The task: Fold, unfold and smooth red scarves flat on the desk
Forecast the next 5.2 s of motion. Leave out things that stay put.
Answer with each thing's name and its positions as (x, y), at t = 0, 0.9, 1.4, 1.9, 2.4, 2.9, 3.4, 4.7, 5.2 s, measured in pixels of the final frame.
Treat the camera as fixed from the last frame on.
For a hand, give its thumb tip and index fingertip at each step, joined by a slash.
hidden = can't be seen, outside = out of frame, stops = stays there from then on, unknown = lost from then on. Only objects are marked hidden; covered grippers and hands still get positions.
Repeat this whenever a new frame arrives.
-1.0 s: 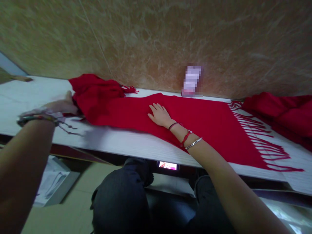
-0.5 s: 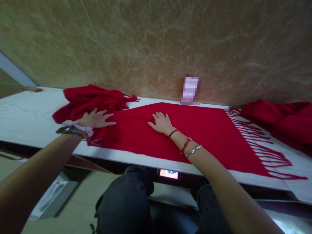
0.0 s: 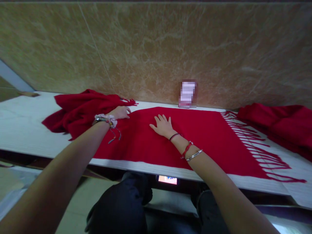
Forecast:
red fringed scarf: (142, 133) (144, 130) (144, 134) (145, 133) (145, 133) (145, 130) (144, 134) (147, 139) (150, 141)
right hand: (149, 124)/(154, 117) (150, 125)/(155, 118) (152, 120)/(157, 114) (188, 118)/(192, 114) (188, 118)/(192, 114) (188, 118)/(191, 114) (188, 119)/(192, 115) (206, 120)/(207, 115) (194, 120)/(194, 113)

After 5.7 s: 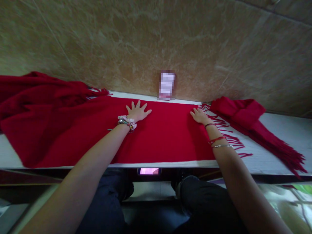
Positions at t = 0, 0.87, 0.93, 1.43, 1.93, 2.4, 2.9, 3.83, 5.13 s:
red fringed scarf: (129, 136) (129, 136) (130, 137) (128, 138) (128, 136) (126, 138) (125, 138) (121, 136) (114, 134)
left hand: (152, 109)/(146, 104) (150, 109)/(146, 104) (150, 109)/(146, 103) (150, 108)/(146, 103) (149, 107)/(145, 102) (147, 108)/(142, 103) (145, 106)/(141, 102) (129, 108)/(129, 102) (56, 100)/(38, 93)
right hand: (190, 112)/(193, 108) (194, 116)/(194, 113) (196, 115)/(197, 112) (160, 121)/(160, 113) (192, 112)/(195, 108) (170, 116)/(169, 111) (191, 111)/(193, 106) unknown

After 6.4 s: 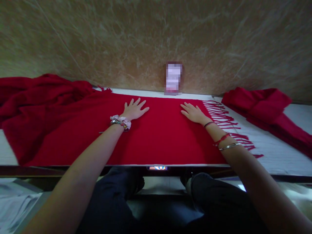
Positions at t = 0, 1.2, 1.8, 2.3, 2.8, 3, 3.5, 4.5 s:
right hand: (182, 112)/(181, 106) (196, 109)/(200, 101) (204, 112)/(205, 107) (165, 112)/(166, 103) unknown

